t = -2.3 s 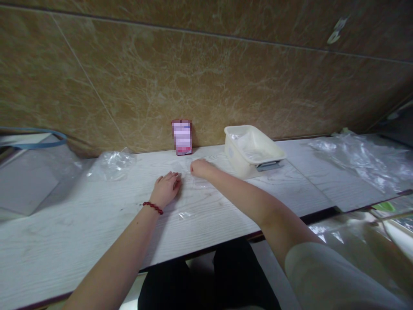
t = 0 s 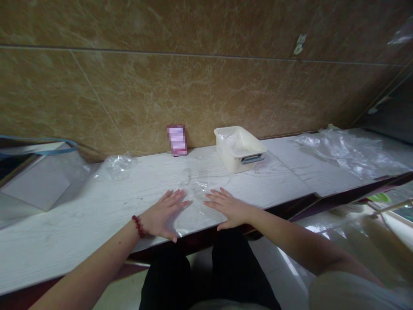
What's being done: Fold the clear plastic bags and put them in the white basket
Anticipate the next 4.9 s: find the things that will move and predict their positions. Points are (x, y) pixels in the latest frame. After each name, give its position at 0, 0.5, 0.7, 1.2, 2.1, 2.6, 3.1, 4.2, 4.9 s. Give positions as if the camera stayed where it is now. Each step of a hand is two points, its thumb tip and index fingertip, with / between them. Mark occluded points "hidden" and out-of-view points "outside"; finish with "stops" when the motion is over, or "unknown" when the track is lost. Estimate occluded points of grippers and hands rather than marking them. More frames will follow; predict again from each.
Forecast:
clear plastic bag: (196, 205) (196, 203) (195, 203) (195, 203) (195, 203) (194, 204) (193, 196) (189, 182) (188, 180)
left hand: (175, 238)/(189, 202) (181, 186)/(184, 183) (176, 179)/(176, 176) (177, 192)/(181, 182) (179, 241)/(192, 209) (182, 241)/(194, 214) (182, 225)/(193, 214) (177, 179)/(176, 182) (176, 179)/(176, 176)
right hand: (220, 232)/(205, 204) (214, 230)/(203, 207) (215, 232)/(203, 209) (215, 230)/(204, 208) (221, 229)/(208, 213) (218, 224)/(216, 223) (219, 229)/(209, 210) (202, 177)/(203, 177) (201, 174)/(195, 171)

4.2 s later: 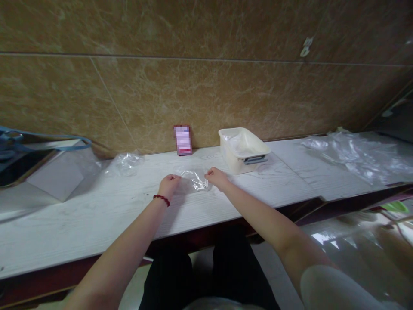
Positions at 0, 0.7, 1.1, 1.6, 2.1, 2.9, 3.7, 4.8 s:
clear plastic bag: (192, 181) (192, 179) (192, 176) (194, 176) (197, 175) (190, 172) (196, 176) (198, 167)
left hand: (181, 178)/(180, 180) (181, 178)/(180, 174) (179, 177)/(180, 171) (187, 173)/(188, 169) (194, 180)/(193, 172) (194, 183)/(193, 173) (197, 177)/(192, 169) (190, 170)/(194, 171)
right hand: (206, 176)/(207, 176) (205, 174)/(199, 170) (204, 172)/(199, 169) (203, 171)/(200, 169) (202, 178)/(205, 172) (193, 174)/(190, 170) (200, 172)/(201, 164) (202, 174)/(204, 157)

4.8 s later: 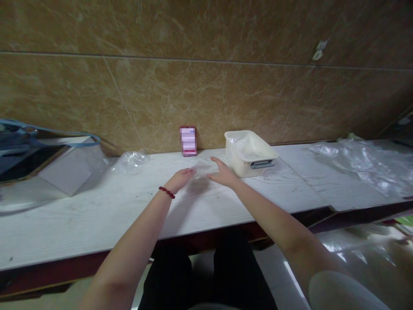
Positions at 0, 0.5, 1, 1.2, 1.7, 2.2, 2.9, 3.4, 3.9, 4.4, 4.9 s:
clear plastic bag: (203, 169) (191, 176) (190, 177) (190, 176) (190, 178) (191, 176) (235, 138) (248, 147) stops
left hand: (195, 172)/(199, 172) (184, 171)/(189, 170) (182, 172)/(186, 169) (180, 175)/(183, 169) (177, 172)/(180, 171) (182, 176)/(182, 171) (222, 145)/(226, 135) (243, 150)/(245, 147) unknown
right hand: (207, 176)/(209, 159) (198, 167)/(196, 172) (199, 172)/(197, 170) (200, 171)/(197, 169) (201, 174)/(200, 171) (201, 167)/(198, 169) (246, 141)/(243, 130) (254, 149)/(252, 142) (251, 151)/(251, 147) (264, 139)/(261, 137) (226, 145)/(223, 144)

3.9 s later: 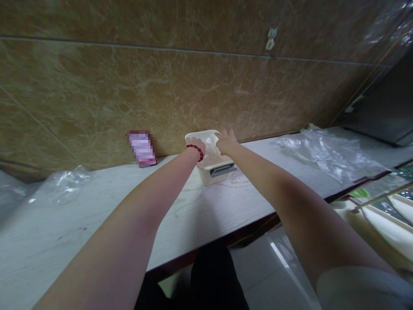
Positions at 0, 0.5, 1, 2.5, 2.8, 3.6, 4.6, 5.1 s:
clear plastic bag: (62, 186) (62, 186) (62, 186) (62, 187) (52, 188) outside (99, 209) (127, 184)
right hand: (215, 154)/(216, 149) (225, 140)/(224, 138) (177, 153)/(174, 152) (161, 184)/(156, 184) (160, 185)/(156, 185) (96, 182)/(93, 177) (110, 192)/(114, 171) (129, 149)/(127, 145)

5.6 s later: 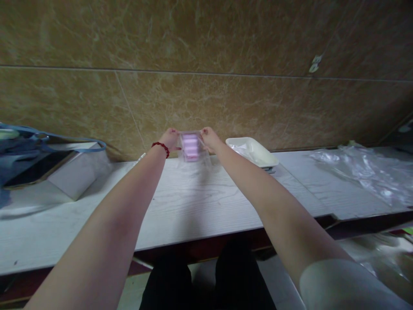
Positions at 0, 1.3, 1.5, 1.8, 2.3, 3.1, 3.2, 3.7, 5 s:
clear plastic bag: (194, 158) (196, 190) (195, 195) (195, 195) (195, 191) (189, 192) (188, 192) (183, 193) (189, 194)
left hand: (181, 134)/(178, 132) (181, 206)/(184, 204) (176, 214)/(180, 210) (180, 196)/(184, 194) (193, 196)/(191, 185) (164, 186)/(162, 187) (164, 187)/(163, 188) (168, 182)/(168, 182) (170, 187)/(173, 184)
right hand: (201, 131)/(199, 131) (206, 208)/(203, 208) (206, 216)/(203, 213) (208, 193)/(205, 189) (197, 188)/(200, 177) (201, 180)/(204, 171) (200, 178)/(201, 172) (178, 189)/(176, 178) (193, 186)/(187, 189)

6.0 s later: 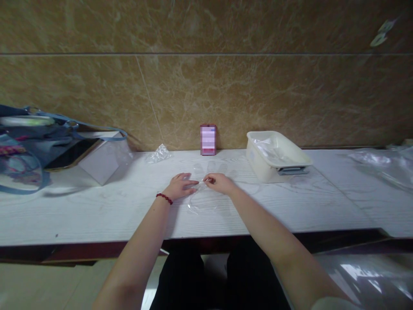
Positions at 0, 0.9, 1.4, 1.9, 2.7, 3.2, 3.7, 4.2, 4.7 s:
clear plastic bag: (205, 187) (206, 188) (206, 189) (207, 190) (222, 186) (226, 184) (224, 188) stops
right hand: (207, 182)/(204, 182) (211, 182)/(208, 182) (206, 184)/(204, 180) (207, 195)/(204, 183) (235, 173)/(238, 172) (234, 169)/(234, 168) (229, 178)/(228, 163) (227, 186)/(227, 177) (227, 183)/(226, 175)

